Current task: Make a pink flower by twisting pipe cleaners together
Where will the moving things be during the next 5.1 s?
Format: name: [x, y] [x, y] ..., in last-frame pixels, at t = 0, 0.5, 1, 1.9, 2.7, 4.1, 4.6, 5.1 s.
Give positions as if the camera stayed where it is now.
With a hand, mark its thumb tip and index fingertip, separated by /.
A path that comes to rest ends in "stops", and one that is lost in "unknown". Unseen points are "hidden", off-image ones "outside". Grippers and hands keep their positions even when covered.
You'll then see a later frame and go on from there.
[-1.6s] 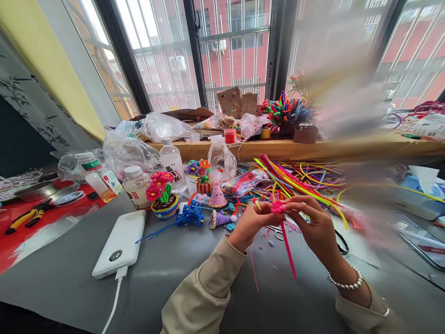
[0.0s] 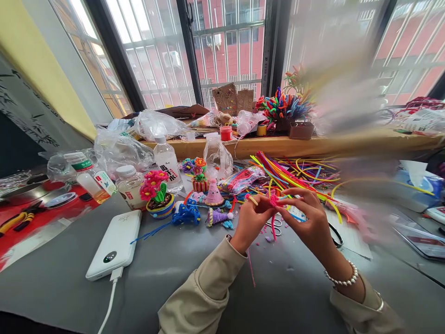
left hand: [281, 209]/[273, 207] [282, 211]/[275, 210] [281, 212]/[278, 205] [283, 211]/[281, 209] [280, 212]/[283, 219] [275, 204]/[279, 205] [273, 201]/[275, 202] [277, 207]/[275, 204]

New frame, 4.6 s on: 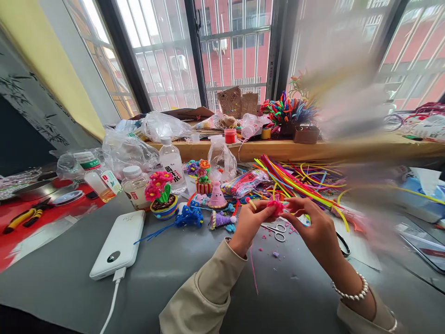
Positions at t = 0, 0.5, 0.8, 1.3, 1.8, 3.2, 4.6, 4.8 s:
pink pipe cleaner flower: [276, 207] [276, 208] [277, 208] [278, 207] [279, 208] [278, 209] [270, 204] [263, 199]
left hand: [278, 206]/[280, 207] [282, 212]/[279, 209] [281, 212]/[280, 209] [280, 211]/[280, 208] [281, 212]/[281, 209] [287, 219]/[281, 208] [266, 204]/[264, 198] [264, 203]/[261, 198]
right hand: [284, 214]/[286, 206] [285, 214]/[281, 210] [287, 213]/[284, 210] [287, 213]/[283, 209] [288, 216]/[284, 213] [287, 213]/[288, 219] [292, 209]/[292, 205] [295, 206]/[294, 203]

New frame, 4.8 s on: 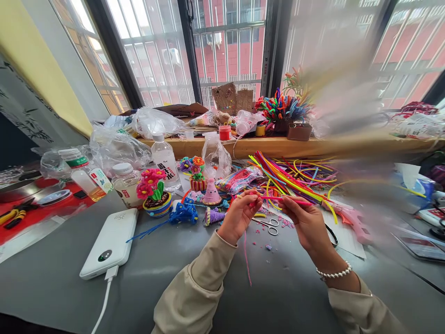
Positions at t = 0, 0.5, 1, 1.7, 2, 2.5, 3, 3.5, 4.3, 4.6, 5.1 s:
pink pipe cleaner flower: [256, 195] [250, 190] [242, 183] [260, 188] [259, 188] [257, 187] [258, 189] [261, 191] [263, 195] [265, 196] [268, 199]
left hand: [257, 198]/[254, 193] [257, 193]/[257, 191] [250, 189]/[251, 186] [265, 199]/[271, 197] [261, 199]/[260, 190] [261, 198]/[261, 190] [262, 197]/[263, 192] [266, 202]/[267, 197] [267, 202]/[268, 200] [269, 205]/[269, 204] [273, 209]/[275, 208]
right hand: [287, 200]/[286, 198] [280, 203]/[279, 200] [282, 201]/[280, 200] [267, 196]/[264, 195] [264, 196]/[260, 197] [263, 196]/[258, 194] [264, 197]/[260, 194] [266, 197]/[265, 198] [269, 196]/[268, 199] [271, 198]/[269, 201] [273, 201]/[273, 207]

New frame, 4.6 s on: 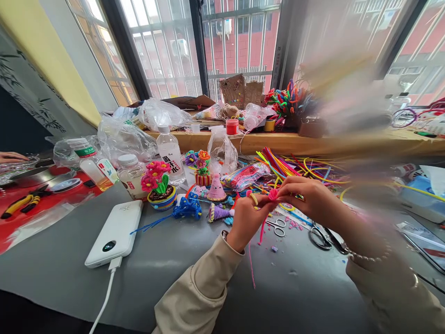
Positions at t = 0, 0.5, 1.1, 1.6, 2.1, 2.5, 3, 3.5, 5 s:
left hand: [278, 204]/[277, 204] [282, 209]/[284, 208] [282, 205]/[284, 206] [283, 209]/[286, 211] stops
right hand: [280, 197]/[278, 201] [282, 201]/[282, 207] [285, 202]/[281, 202] [288, 205]/[284, 207] [286, 205]/[284, 207] [286, 204]/[284, 205] stops

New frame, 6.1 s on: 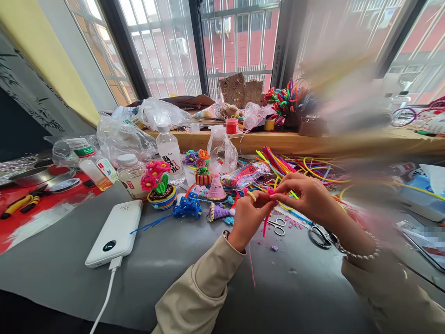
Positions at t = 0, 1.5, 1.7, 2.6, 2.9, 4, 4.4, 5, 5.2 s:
pink pipe cleaner flower: [270, 195] [266, 192] [267, 190] [269, 190] [269, 188] [267, 192] [265, 195] [262, 193] [260, 192]
left hand: [279, 203]/[274, 202] [273, 198]/[271, 195] [273, 198]/[270, 193] [276, 200]/[275, 194] [266, 189]/[273, 188] [271, 197]/[258, 177] [269, 195]/[269, 192] stops

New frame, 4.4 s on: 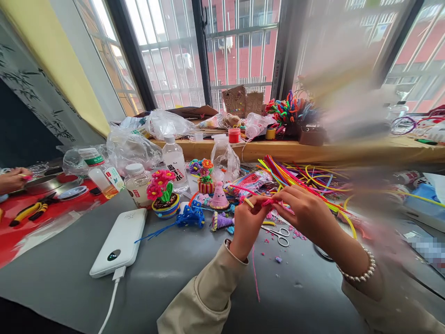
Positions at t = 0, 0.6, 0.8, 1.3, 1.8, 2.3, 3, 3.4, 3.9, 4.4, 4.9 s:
pink pipe cleaner flower: [268, 203] [265, 201] [263, 200] [263, 197] [265, 200] [261, 197] [265, 199] [267, 200] [268, 201] [267, 201] [265, 200]
left hand: [272, 203]/[272, 200] [271, 202]/[271, 201] [269, 202]/[270, 200] [267, 198]/[265, 196] [270, 201]/[269, 199] [264, 197]/[263, 194] [269, 202]/[270, 197] stops

